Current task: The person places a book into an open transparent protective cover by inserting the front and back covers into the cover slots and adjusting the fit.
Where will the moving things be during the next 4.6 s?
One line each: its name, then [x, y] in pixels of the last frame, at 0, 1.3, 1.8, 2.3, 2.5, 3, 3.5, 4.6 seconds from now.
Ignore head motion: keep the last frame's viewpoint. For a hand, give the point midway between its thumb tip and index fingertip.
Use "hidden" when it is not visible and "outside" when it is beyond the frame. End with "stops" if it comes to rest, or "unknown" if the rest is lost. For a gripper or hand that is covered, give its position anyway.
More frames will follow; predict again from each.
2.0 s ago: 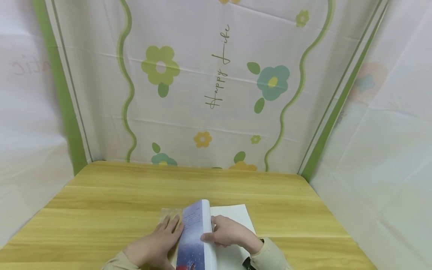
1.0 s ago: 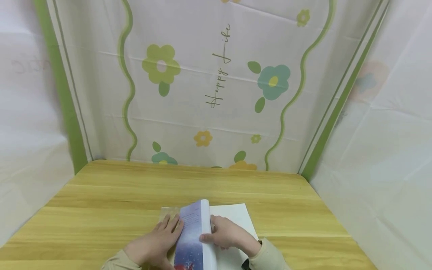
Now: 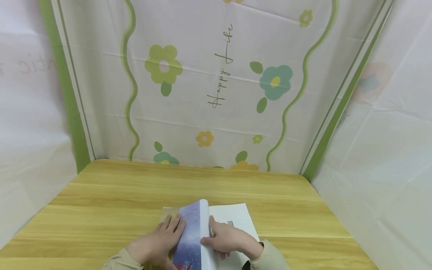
right hand: [204, 231] [202, 232] [202, 232] [201, 232] [199, 232] [196, 234] stops

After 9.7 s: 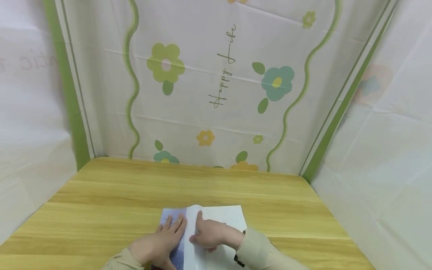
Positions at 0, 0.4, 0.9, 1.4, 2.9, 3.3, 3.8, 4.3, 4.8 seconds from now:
right hand: [194, 228] [196, 232] [198, 237] [212, 234] [236, 214] [237, 210] stops

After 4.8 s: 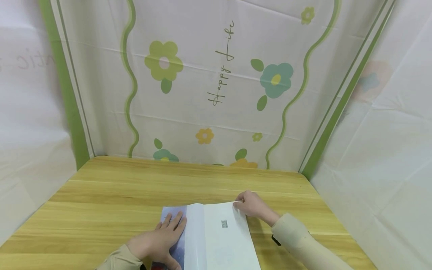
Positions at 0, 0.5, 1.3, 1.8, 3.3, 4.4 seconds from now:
right hand: [234, 206] [236, 213] [240, 227] [237, 217] [204, 211] [224, 242]

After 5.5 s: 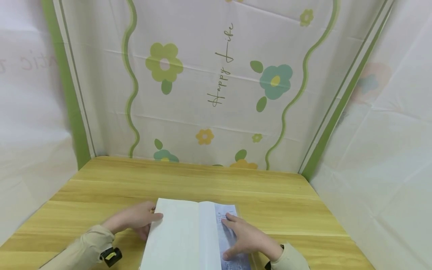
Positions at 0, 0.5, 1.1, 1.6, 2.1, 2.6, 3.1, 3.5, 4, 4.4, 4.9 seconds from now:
left hand: [158, 219] [157, 219] [156, 220] [155, 219] [184, 214] [199, 213] [200, 220] [199, 224] [201, 224] [202, 225] [204, 229]

